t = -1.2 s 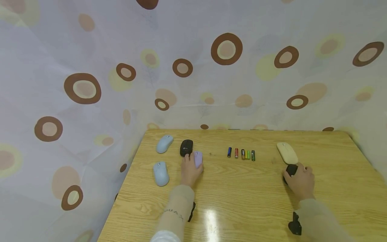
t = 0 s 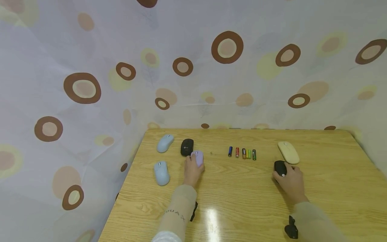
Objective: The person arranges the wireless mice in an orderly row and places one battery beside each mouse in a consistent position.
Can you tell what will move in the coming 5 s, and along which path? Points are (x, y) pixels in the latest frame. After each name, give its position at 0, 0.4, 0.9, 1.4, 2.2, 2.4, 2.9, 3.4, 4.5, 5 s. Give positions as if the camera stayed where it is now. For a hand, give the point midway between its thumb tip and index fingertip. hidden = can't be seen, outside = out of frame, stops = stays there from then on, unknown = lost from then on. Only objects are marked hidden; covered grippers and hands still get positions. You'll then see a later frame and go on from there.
lavender wireless mouse: (198, 161) (198, 161) (198, 162) (214, 161) (240, 168) stops
left hand: (203, 157) (203, 158) (203, 158) (218, 159) (243, 166) (244, 166) (245, 165) (240, 162) (174, 161) (168, 166)

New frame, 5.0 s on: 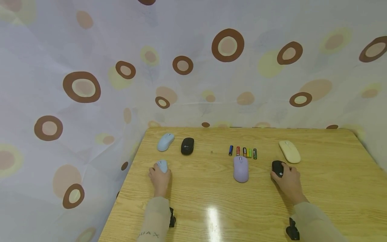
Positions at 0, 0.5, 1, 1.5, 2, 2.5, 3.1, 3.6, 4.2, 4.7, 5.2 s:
light blue wireless mouse: (162, 170) (162, 169) (181, 160) (200, 161) (206, 164) stops
left hand: (168, 165) (169, 165) (187, 157) (206, 159) (211, 160) stops
right hand: (278, 166) (278, 166) (278, 167) (278, 166) (278, 166) (278, 167) (278, 166) (279, 162) (289, 149) (287, 149) (286, 152)

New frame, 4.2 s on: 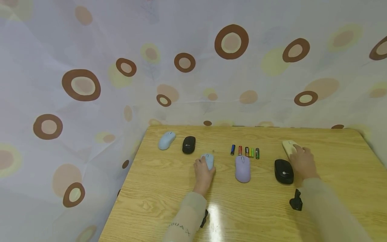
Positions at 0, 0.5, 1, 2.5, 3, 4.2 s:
cream wireless mouse: (291, 149) (292, 149) (292, 150) (299, 157) (302, 169) (291, 200)
right hand: (293, 149) (291, 149) (289, 152) (298, 156) (299, 169) (289, 197)

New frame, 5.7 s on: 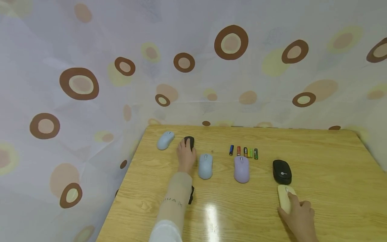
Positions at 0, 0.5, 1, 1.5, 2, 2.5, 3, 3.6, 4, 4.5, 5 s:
black wireless mouse: (188, 145) (188, 145) (186, 149) (185, 151) (190, 147) (218, 163) (238, 186) (243, 195) stops
left hand: (196, 142) (196, 145) (195, 148) (193, 148) (199, 145) (224, 161) (243, 184) (249, 191) (250, 191) (250, 191) (240, 178)

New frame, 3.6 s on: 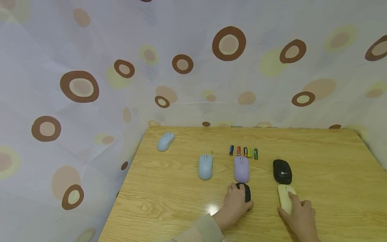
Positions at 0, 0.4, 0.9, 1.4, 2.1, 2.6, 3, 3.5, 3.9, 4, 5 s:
light blue wireless mouse: (166, 141) (166, 141) (166, 141) (166, 141) (166, 141) (166, 141) (166, 140) (166, 140) (166, 142) (166, 143) (167, 149)
left hand: (249, 191) (250, 191) (250, 191) (240, 178) (187, 146) (179, 145) (176, 144) (175, 144) (175, 145) (174, 146) (173, 150)

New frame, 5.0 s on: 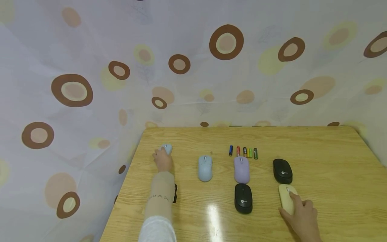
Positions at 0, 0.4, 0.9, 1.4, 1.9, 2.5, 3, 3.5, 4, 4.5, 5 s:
light blue wireless mouse: (166, 151) (167, 154) (172, 157) (183, 169) (197, 188) (204, 193) stops
left hand: (172, 152) (173, 153) (178, 154) (190, 166) (203, 185) (209, 189) stops
right hand: (286, 198) (286, 198) (287, 199) (287, 199) (287, 198) (287, 199) (286, 198) (286, 197) (283, 171) (264, 152) (259, 150)

